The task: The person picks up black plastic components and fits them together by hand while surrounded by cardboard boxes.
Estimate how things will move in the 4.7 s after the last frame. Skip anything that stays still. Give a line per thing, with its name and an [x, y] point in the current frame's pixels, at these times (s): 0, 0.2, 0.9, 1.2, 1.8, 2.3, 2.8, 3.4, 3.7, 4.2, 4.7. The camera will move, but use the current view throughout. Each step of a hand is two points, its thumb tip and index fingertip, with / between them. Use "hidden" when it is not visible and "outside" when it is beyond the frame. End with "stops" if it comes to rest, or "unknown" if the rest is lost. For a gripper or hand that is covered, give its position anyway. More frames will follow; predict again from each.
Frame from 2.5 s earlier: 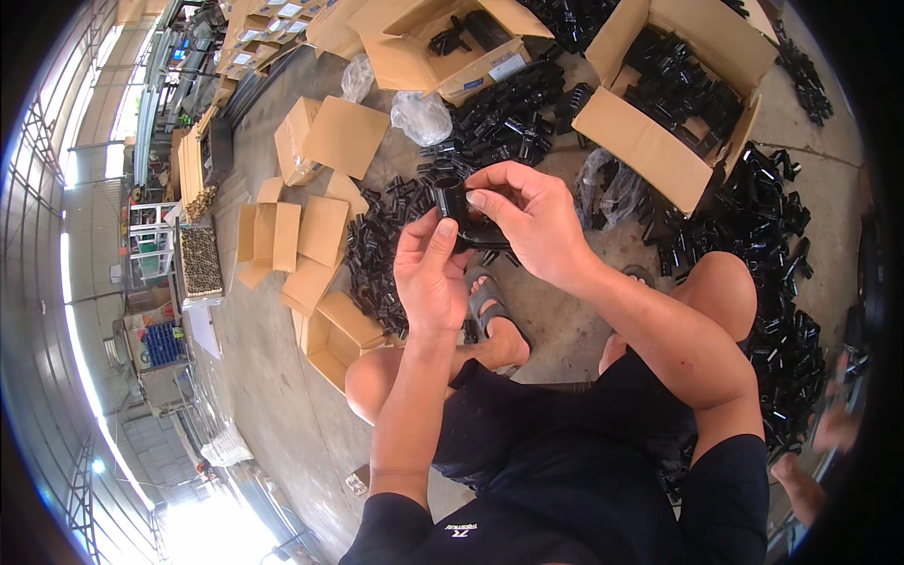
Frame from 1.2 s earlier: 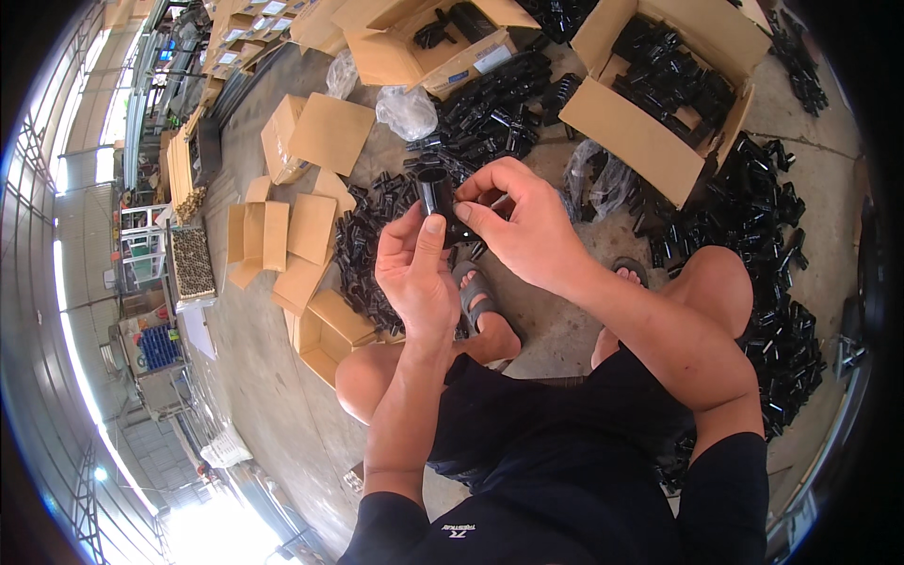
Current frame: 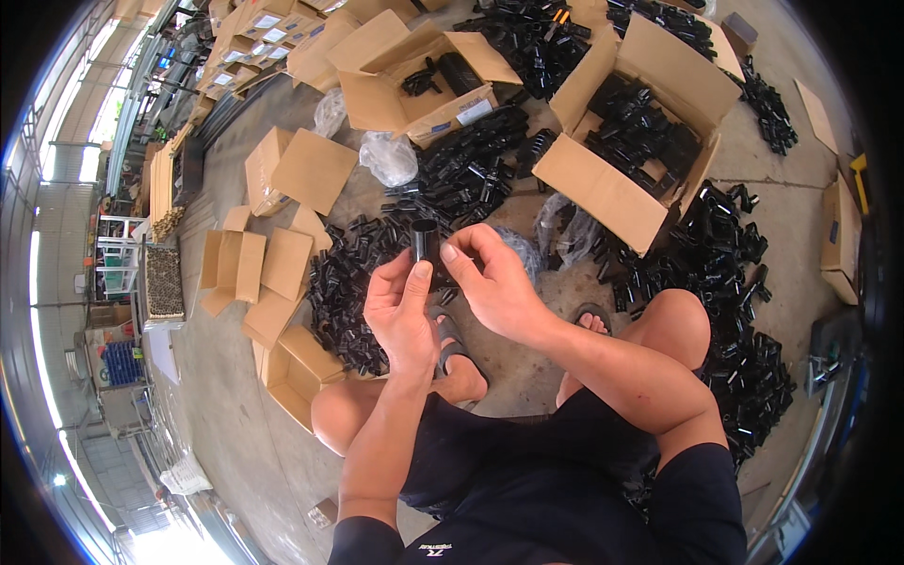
black elbow pipe joint: [427, 249] [428, 246] [430, 245] [432, 243] [425, 247] [426, 249] [419, 235] [714, 227] [689, 213] hidden hidden
black L-shaped joint half: hidden hidden hidden hidden hidden hidden hidden hidden hidden [468, 289] [449, 286]
left hand: [420, 267]/[412, 253] [421, 266]/[412, 253] [425, 265]/[414, 251] [424, 265]/[414, 251] [419, 268]/[409, 254] [419, 267]/[408, 254] [407, 252]/[405, 239] [331, 270]/[357, 262] [284, 285]/[303, 266] [250, 255]/[270, 246] [262, 240]/[281, 239]
right hand: [447, 256]/[448, 254] [447, 254]/[447, 254] [450, 251]/[450, 257] [450, 253]/[450, 255] [448, 258]/[447, 256] [448, 259]/[449, 260] [450, 262]/[447, 239] [705, 232]/[708, 224] [689, 229]/[696, 216] [470, 299]/[484, 291] [453, 286]/[459, 280]

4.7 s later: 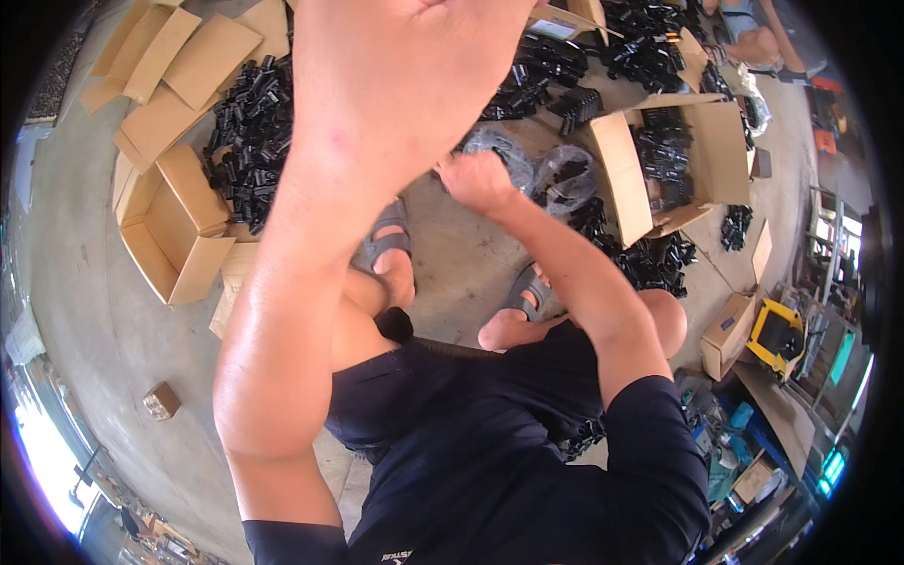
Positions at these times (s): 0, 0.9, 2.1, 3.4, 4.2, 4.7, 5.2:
black L-shaped joint half: [438, 169] [578, 121] [612, 116] hidden [586, 8] [556, 8] [521, 11]
left hand: outside [657, 19]/[602, 60] [685, 8]/[626, 40] [742, 48]/[673, 51] outside outside outside
right hand: [444, 173]/[452, 170] [544, 177]/[548, 181] [578, 227]/[580, 236] [567, 238]/[568, 235] [509, 268]/[521, 265] [578, 262]/[576, 262] [571, 243]/[573, 235]

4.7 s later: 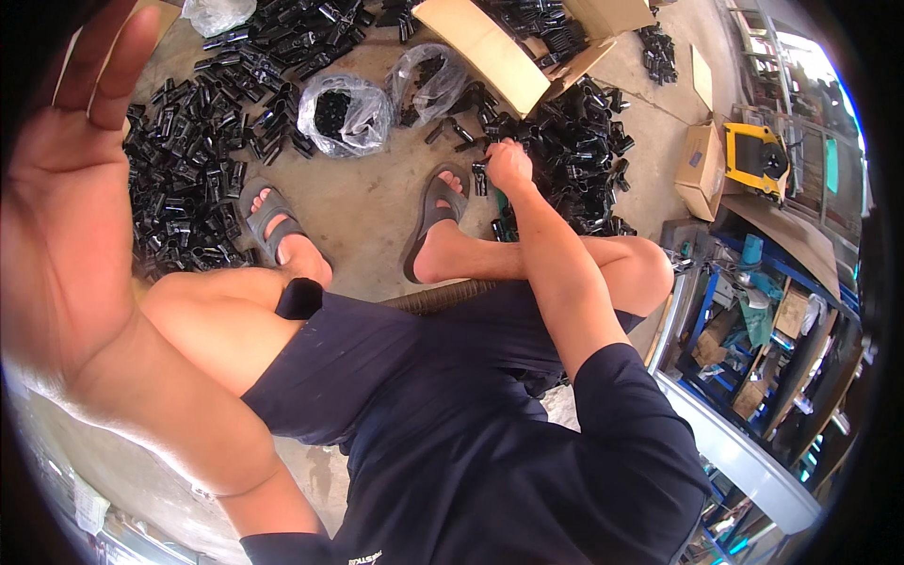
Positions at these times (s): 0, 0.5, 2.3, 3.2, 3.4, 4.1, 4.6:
black L-shaped joint half: hidden hidden hidden hidden hidden [398, 41] outside
handful of black joint parts: hidden hidden hidden [336, 211] [326, 195] stops
right hand: [491, 156]/[491, 157] [475, 140]/[474, 132] [494, 103]/[494, 78] [362, 180]/[353, 172] [380, 61]/[388, 60] [392, 50]/[395, 57] outside

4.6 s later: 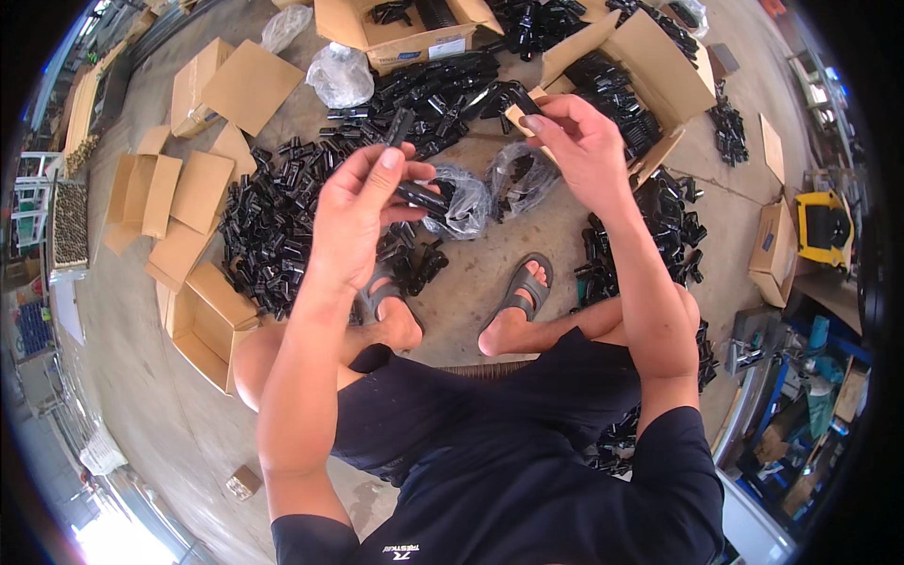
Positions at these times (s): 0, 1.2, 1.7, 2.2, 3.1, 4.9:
black L-shaped joint half: [407, 177] [490, 231] [481, 195] [407, 152] [437, 208] [471, 218]
black L-shaped joint half: [524, 105] [497, 209] [484, 175] [411, 139] [441, 201] [474, 208]
left hand: [391, 150]/[411, 151] [493, 229]/[491, 204] [479, 196]/[473, 175] [428, 164]/[410, 141] [442, 221]/[423, 193] [471, 231]/[466, 202]
right hand: [532, 121]/[535, 115] [515, 214]/[505, 180] [523, 173]/[514, 162] [441, 204]/[445, 194] [513, 159]/[507, 149] [496, 226]/[482, 211]

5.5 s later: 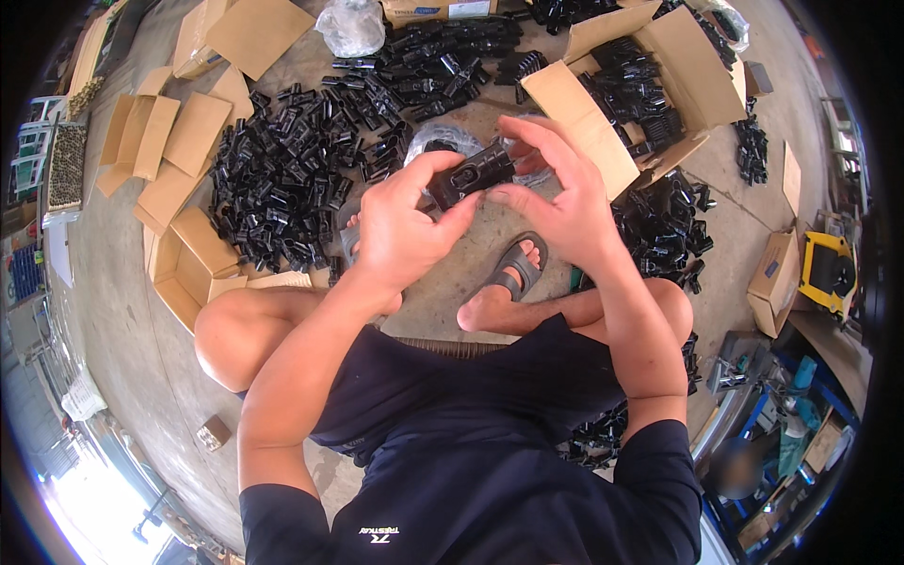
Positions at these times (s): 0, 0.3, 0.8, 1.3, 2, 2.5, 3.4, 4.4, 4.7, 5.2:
black L-shaped joint half: [470, 178] [476, 169] [477, 171] [433, 145] [428, 148] [427, 156] [442, 173] [460, 162] [460, 163] [470, 173]
black L-shaped joint half: [475, 171] [482, 161] [482, 161] [433, 131] [427, 133] [425, 139] [441, 160] [460, 149] [461, 149] [471, 161]
left hand: [470, 201]/[459, 165] [472, 188]/[461, 147] [464, 186]/[459, 155] [417, 137]/[411, 126] [417, 138]/[407, 127] [412, 142]/[405, 132] [424, 162]/[416, 157] [451, 152]/[441, 144] [454, 152]/[444, 144] [462, 165]/[455, 156]
right hand: [497, 187]/[499, 130] [489, 181]/[480, 142] [483, 171]/[479, 147] [509, 162]/[514, 167] [479, 212]/[479, 212] [475, 216]/[480, 213] [473, 168]/[468, 159] [473, 161]/[474, 150] [473, 163]/[480, 147] [479, 172]/[476, 168]

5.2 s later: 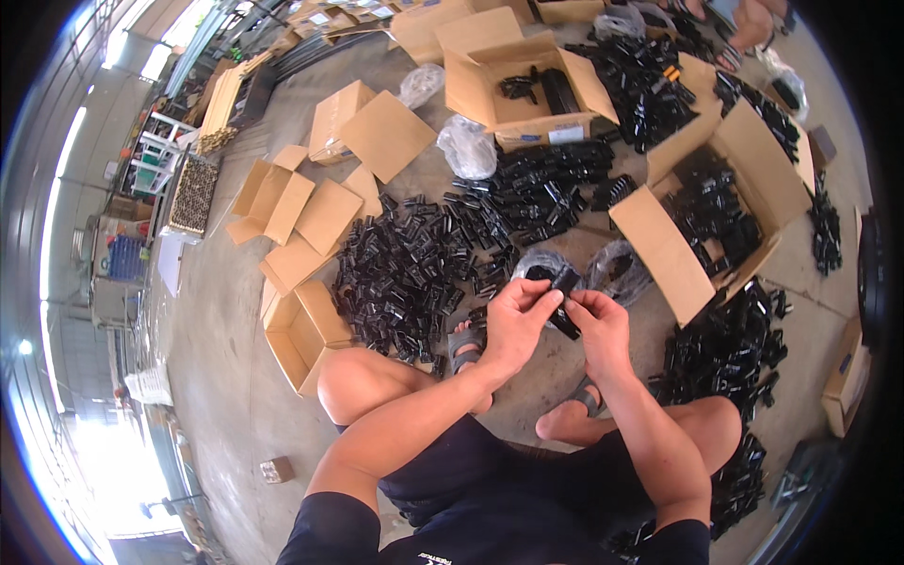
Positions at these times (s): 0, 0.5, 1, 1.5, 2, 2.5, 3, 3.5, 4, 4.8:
black L-shaped joint half: [562, 302] [567, 303] [567, 302] [568, 302] [570, 300] [573, 299] [573, 301] [555, 290] [584, 304] [555, 287]
black L-shaped joint half: [564, 292] [570, 293] [569, 291] [570, 291] [572, 289] [574, 288] [575, 288] [554, 280] [587, 300] [558, 278]
left hand: [555, 296]/[551, 287] [561, 297]/[555, 288] [561, 296]/[555, 287] [561, 295]/[556, 286] [564, 294]/[558, 285] [566, 295]/[561, 284] [564, 296]/[560, 285] [540, 268]/[542, 271] [568, 310]/[569, 277] [550, 303]/[545, 273]
right hand: [569, 302]/[568, 298] [576, 301]/[572, 307] [575, 300]/[572, 305] [576, 300]/[572, 305] [576, 300]/[576, 303] [579, 299]/[577, 305] [581, 296]/[579, 306] [586, 319]/[577, 283] [585, 325]/[590, 287] [601, 281]/[596, 269]

